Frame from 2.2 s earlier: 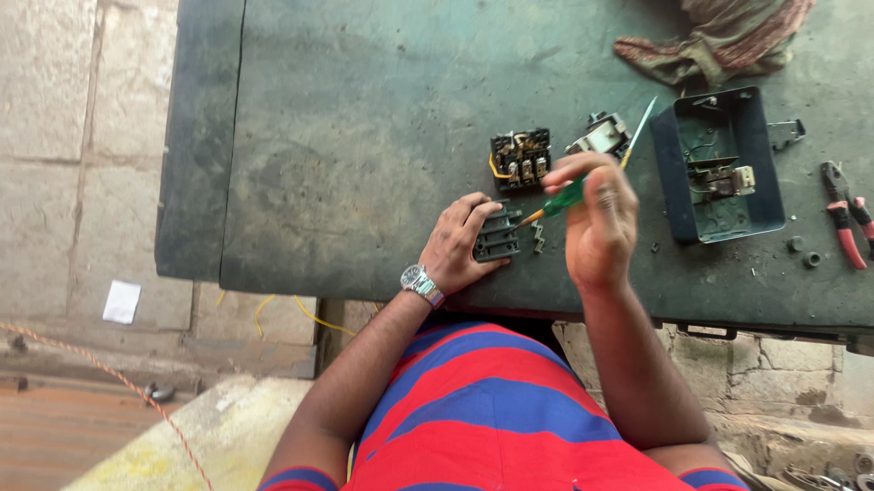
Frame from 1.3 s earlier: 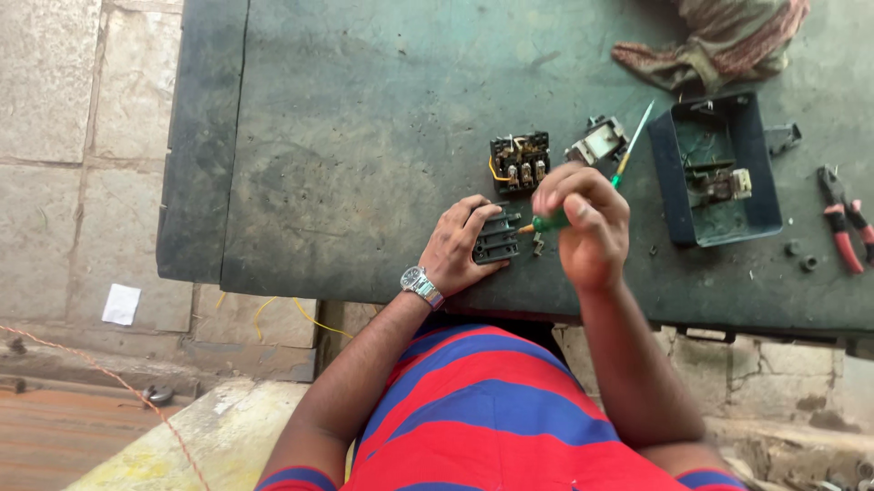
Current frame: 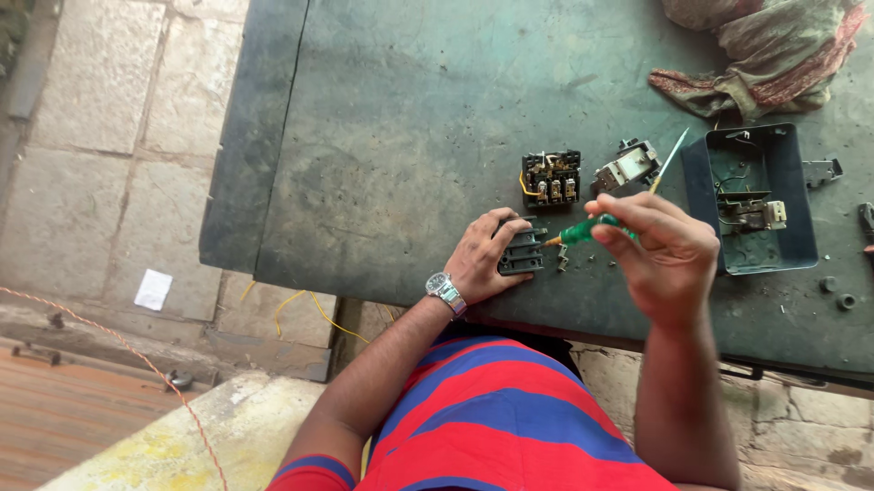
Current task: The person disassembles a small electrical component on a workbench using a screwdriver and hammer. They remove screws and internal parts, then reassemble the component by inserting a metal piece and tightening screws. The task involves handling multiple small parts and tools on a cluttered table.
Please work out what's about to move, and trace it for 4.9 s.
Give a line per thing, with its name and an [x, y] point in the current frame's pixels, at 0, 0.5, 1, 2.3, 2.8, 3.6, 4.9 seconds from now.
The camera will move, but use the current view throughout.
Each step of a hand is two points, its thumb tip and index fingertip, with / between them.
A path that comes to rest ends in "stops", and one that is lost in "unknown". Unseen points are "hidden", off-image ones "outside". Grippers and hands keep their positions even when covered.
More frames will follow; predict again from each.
green-handled screwdriver with dark shaft: [568, 236] [570, 246] [574, 239] [584, 253] [584, 253] [558, 262] hidden
left hand: [527, 277]/[527, 226] [525, 279]/[527, 232] [523, 280]/[528, 233] [518, 274]/[541, 253] [519, 275]/[540, 255] [522, 276]/[527, 232] [521, 274]/[518, 223]
right hand: [598, 227]/[602, 198] [593, 247]/[604, 209] [598, 244]/[609, 213] [581, 247]/[621, 235] [589, 248]/[626, 232] [613, 258]/[580, 280] [573, 234]/[577, 265]

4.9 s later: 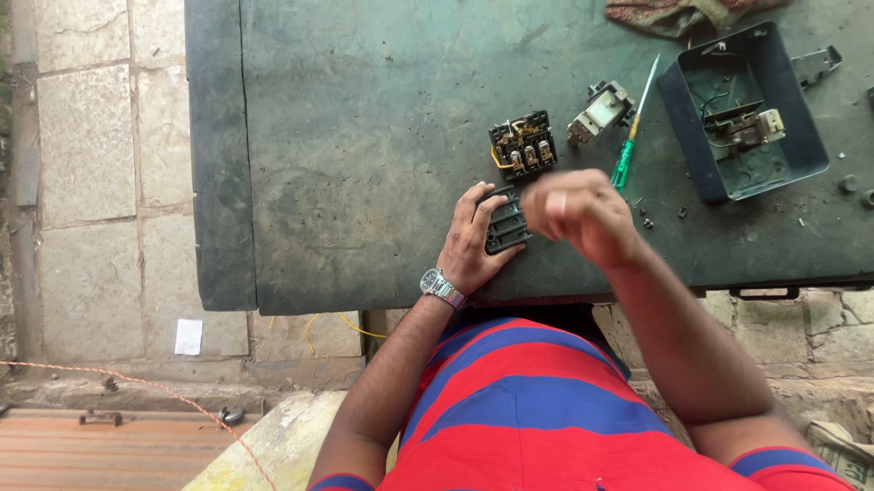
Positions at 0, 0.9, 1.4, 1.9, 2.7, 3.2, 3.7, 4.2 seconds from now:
right hand: [553, 200]/[566, 229] [580, 166]/[563, 181] [564, 175]/[556, 213] [572, 163]/[556, 207] [571, 168]/[551, 161] [580, 179]/[557, 177] [559, 226]/[561, 186] [572, 223]/[566, 194]

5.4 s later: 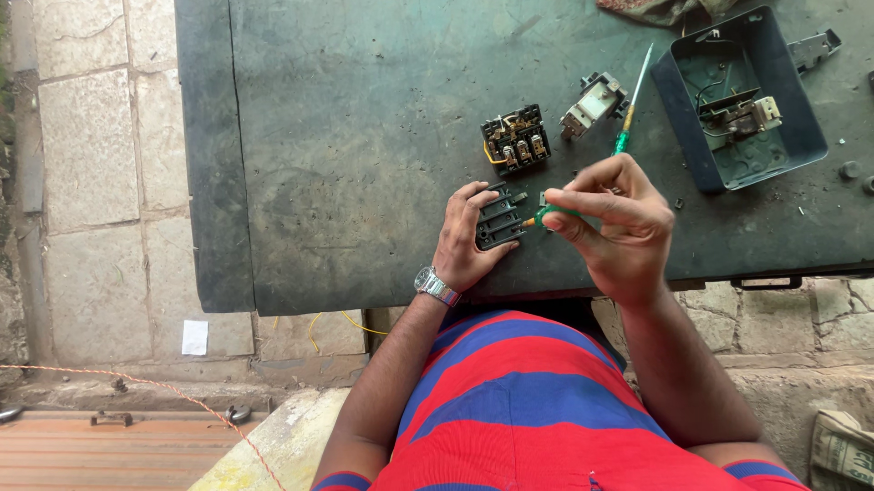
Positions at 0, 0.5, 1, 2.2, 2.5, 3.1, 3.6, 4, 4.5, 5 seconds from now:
green-handled screwdriver with dark shaft: [544, 217] [500, 213] [507, 189] [695, 144] [672, 152] stops
black ribbed plastic terminal block: [498, 218] [466, 216] [428, 215] [444, 191] stops
metal tool drawer: [766, 281] [766, 281] [766, 281] [766, 281] [766, 281] [780, 278] [769, 261] [785, 282] [771, 303] [771, 303]
large open-ended wrench: hidden hidden hidden hidden hidden hidden hidden [769, 300] [712, 335] [805, 336]
left hand: [514, 246]/[494, 192] [486, 242]/[460, 188] [450, 240]/[421, 186] [541, 222]/[532, 186] [516, 196]/[521, 180] [508, 195]/[507, 175] [496, 181]/[497, 163] [504, 180]/[506, 162] [639, 241]/[645, 221] [661, 240]/[654, 217]
right hand: [546, 223]/[555, 191] [494, 235]/[492, 190] [533, 188]/[538, 160] [695, 203]/[714, 202] [695, 212]/[712, 207] [753, 298]/[754, 277] [734, 303]/[736, 293] [753, 347]/[748, 331] [730, 359]/[762, 336] [870, 383]/outside

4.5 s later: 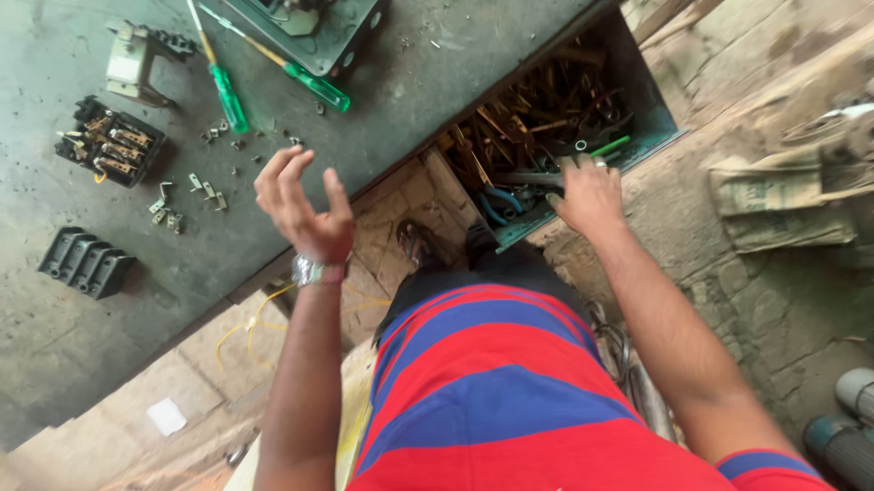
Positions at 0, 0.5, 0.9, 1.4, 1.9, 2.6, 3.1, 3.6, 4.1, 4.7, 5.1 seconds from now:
large open-ended wrench: [535, 179] [607, 130] [574, 86] stops
flat file with cream handle: hidden hidden hidden hidden [567, 178] [412, 289] [448, 299] [458, 289] [466, 295] [493, 222] [453, 215]
left hand: [329, 173]/[309, 155] [355, 155]/[327, 140] [357, 155]/[330, 138] [358, 161]/[333, 143] [525, 208]/[525, 163] [448, 232]/[432, 259] [464, 258]/[450, 279] [473, 255]/[457, 276] [483, 262]/[462, 281] [525, 214]/[529, 181] [466, 210]/[444, 202]
right hand: [551, 196]/[565, 157] [648, 154]/[664, 146] [556, 148]/[552, 137] [449, 145]/[433, 130] [564, 226]/[564, 205] [719, 97]/[712, 89] [622, 125]/[624, 125] [559, 191]/[563, 185] [531, 192]/[536, 180] [580, 174]/[572, 186] [622, 166]/[597, 176]

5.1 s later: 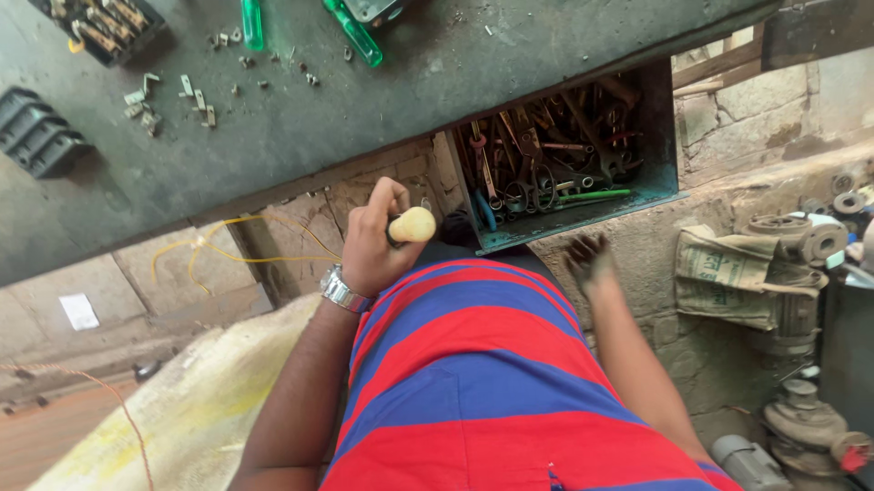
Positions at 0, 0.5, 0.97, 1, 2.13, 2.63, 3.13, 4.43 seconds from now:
metal tool drawer: [563, 153] [564, 165] [583, 141] [582, 138] hidden hidden hidden [410, 137]
flat file with cream handle: [404, 225] [355, 227] [380, 267] [382, 269] outside outside [34, 20] [34, 20]
dark piece of sandpaper: [584, 256] [579, 218] [573, 174] [572, 171] hidden hidden [327, 21] [183, 179]
left hand: [424, 223]/[404, 208] [374, 219]/[358, 211] [392, 270]/[382, 260] [392, 274]/[383, 263] [32, 151]/outside [53, 28]/[55, 25] [163, 88]/[178, 77] [174, 203]/[173, 194]
right hand: [605, 227]/[579, 229] [571, 160]/[544, 163] [585, 131]/[565, 143] [586, 131]/[563, 144] unknown

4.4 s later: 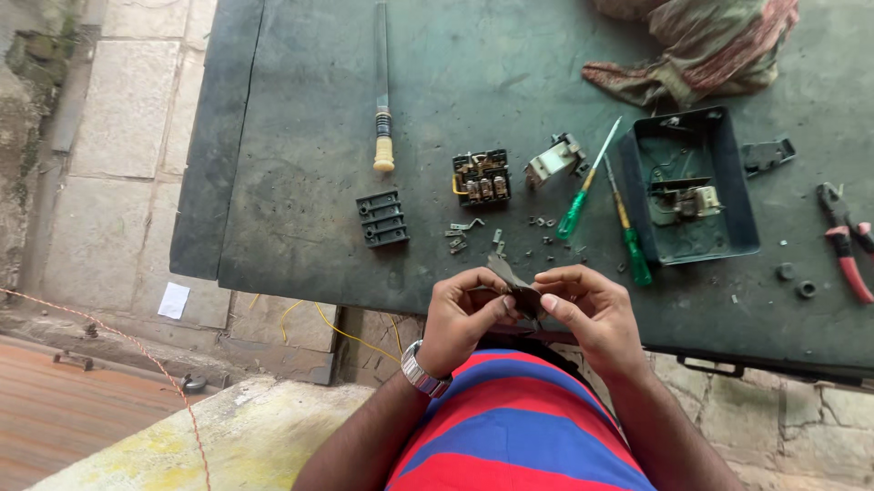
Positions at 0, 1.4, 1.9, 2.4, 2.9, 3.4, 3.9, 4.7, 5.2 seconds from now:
dark piece of sandpaper: [516, 285] [547, 279] [543, 291] [554, 274] [551, 275] [550, 263] [549, 273] [547, 274] [543, 297]
left hand: [508, 300]/[508, 293] [538, 287]/[543, 275] [539, 290]/[547, 283] [550, 299]/[544, 275] [534, 282]/[529, 265] [547, 298]/[542, 252] [543, 297]/[535, 284] [536, 289]/[535, 272] [538, 301]/[546, 288]
right hand: [548, 301]/[541, 283] [570, 294]/[569, 281] [559, 283]/[574, 248] [561, 271]/[582, 248] [565, 289]/[572, 247] [570, 296]/[578, 253] [562, 295]/[572, 270] [562, 299]/[562, 282] [554, 303]/[550, 261]

